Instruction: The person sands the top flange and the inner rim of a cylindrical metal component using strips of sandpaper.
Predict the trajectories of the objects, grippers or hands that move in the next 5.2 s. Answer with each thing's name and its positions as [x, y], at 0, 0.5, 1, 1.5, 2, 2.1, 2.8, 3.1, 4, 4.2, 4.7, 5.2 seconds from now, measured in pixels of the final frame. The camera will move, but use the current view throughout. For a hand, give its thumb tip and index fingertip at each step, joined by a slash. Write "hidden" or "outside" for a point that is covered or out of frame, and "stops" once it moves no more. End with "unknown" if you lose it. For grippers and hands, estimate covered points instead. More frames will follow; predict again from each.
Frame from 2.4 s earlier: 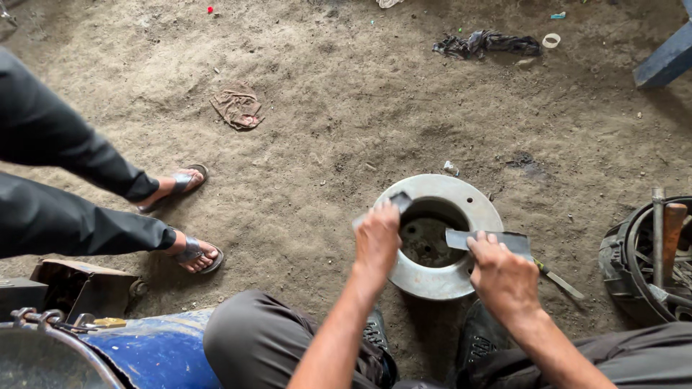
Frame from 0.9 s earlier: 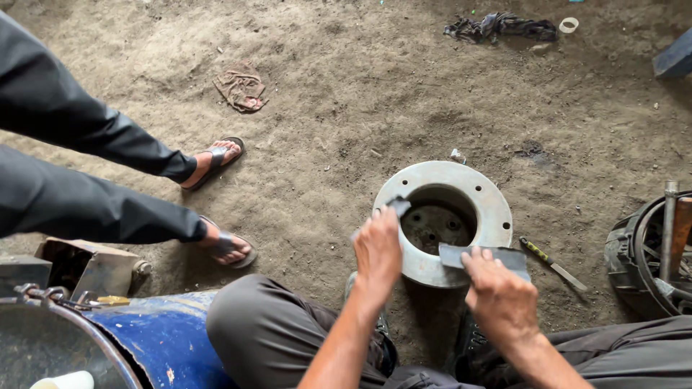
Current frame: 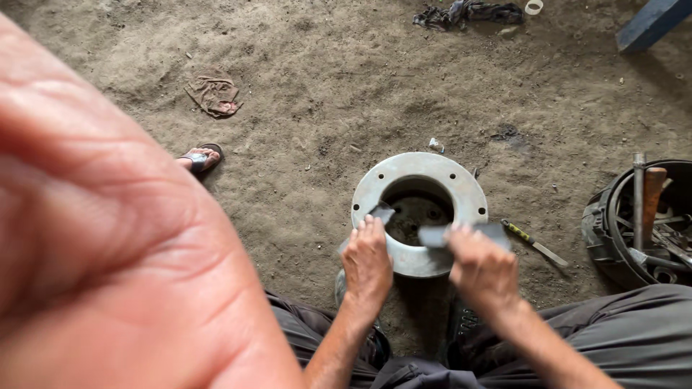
narrow gray sandpaper strip: [369, 226] [388, 238] [416, 274] [415, 249] [405, 253] [441, 265] [436, 252] [384, 229] [455, 254] [387, 213] [398, 218] [438, 149]
wide gray sandpaper strip: [464, 236] [471, 214] [474, 221] [477, 200] [473, 218] [477, 198] [495, 188] [483, 226] [502, 183] [503, 215] [505, 169] [510, 215]
left hand: [371, 237]/[375, 220] [384, 247]/[387, 234] [418, 285]/[425, 266] [424, 261]/[425, 243] [411, 264]/[412, 245] [453, 278]/[457, 260] [433, 262]/[441, 246] [390, 226]/[392, 216] [450, 263]/[457, 247] [388, 221]/[393, 214] [400, 230]/[405, 211] [432, 154]/[454, 141]
right hand: [458, 242]/[453, 230] [462, 223]/[458, 211] [460, 225]/[463, 216] [467, 211]/[462, 199] [471, 228]/[460, 213] [469, 208]/[467, 193] [483, 191]/[485, 187] [473, 230]/[473, 223] [487, 186]/[489, 180] [494, 220]/[489, 213] [490, 173]/[492, 164] [501, 226]/[490, 209]

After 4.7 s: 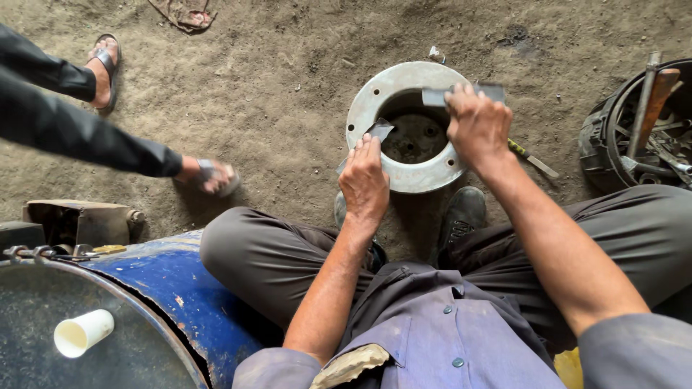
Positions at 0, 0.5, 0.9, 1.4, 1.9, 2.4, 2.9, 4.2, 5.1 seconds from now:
narrow gray sandpaper strip: [365, 146] [404, 81] [356, 107] [351, 112] [411, 77] [350, 114] [366, 83] [341, 130] [343, 113]
wide gray sandpaper strip: [463, 96] [465, 139] [444, 99] [451, 119] [452, 133] [425, 68] [437, 112] [417, 100] [435, 102]
left hand: [368, 157]/[372, 139] [398, 86]/[419, 71] [358, 111]/[366, 100] [354, 117]/[361, 107] [416, 78]/[419, 79] [358, 114]/[359, 109] [369, 92]/[380, 77] [349, 133]/[351, 122] [349, 118]/[355, 111]
right hand: [449, 101]/[452, 92] [457, 150]/[449, 134] [438, 103]/[431, 104] [447, 134]/[438, 117] [444, 141]/[439, 132] [418, 81]/[400, 71] [426, 128]/[415, 113] [406, 116]/[397, 104] [423, 111]/[415, 101]

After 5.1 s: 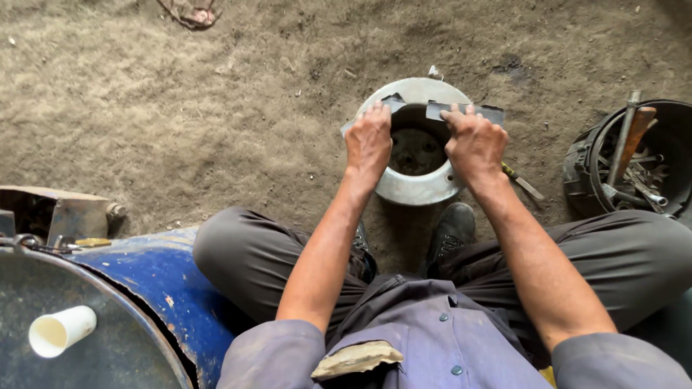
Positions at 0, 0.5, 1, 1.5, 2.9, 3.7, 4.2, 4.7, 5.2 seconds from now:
narrow gray sandpaper strip: [373, 115] [374, 142] [376, 152] [375, 137] [416, 178] [380, 154] [376, 150] stops
wide gray sandpaper strip: [465, 113] [480, 120] [484, 138] [466, 175] [485, 139] [480, 131] [463, 137] [454, 149] [442, 157]
left hand: [379, 120]/[385, 114] [378, 139]/[382, 141] [385, 153]/[385, 148] [383, 140]/[385, 140] [424, 187]/[426, 183] [388, 160]/[392, 161] [380, 155]/[384, 154] stops
right hand: [452, 121]/[445, 111] [465, 119]/[458, 121] [478, 143]/[467, 134] [463, 183]/[450, 167] [480, 144]/[470, 139] [476, 127]/[468, 128] [453, 144]/[455, 147] [442, 158]/[446, 154] [445, 172]/[430, 163]

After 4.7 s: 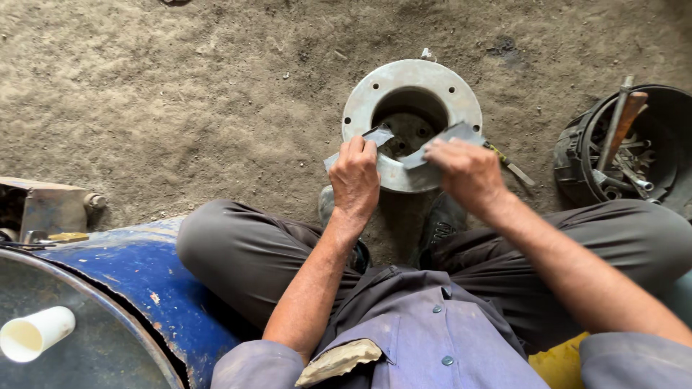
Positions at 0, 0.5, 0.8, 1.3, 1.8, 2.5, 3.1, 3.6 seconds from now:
narrow gray sandpaper strip: [358, 149] [357, 149] [365, 146] [401, 91] [376, 89] [403, 96] [355, 104] [350, 117]
wide gray sandpaper strip: [442, 146] [429, 156] [478, 112] [468, 119] [462, 123] [456, 135] [440, 123] [432, 122]
left hand: [363, 155]/[367, 155] [366, 156]/[369, 155] [367, 153]/[374, 150] [404, 98]/[407, 101] [375, 93]/[382, 96] [405, 103]/[409, 106] [358, 104]/[361, 108] [359, 125]/[359, 125]
right hand: [430, 156]/[434, 152] [433, 172]/[417, 163] [467, 119]/[459, 110] [467, 128]/[453, 121] [455, 128]/[447, 123] [446, 144]/[443, 136] [429, 129]/[428, 119] [428, 133]/[409, 121]

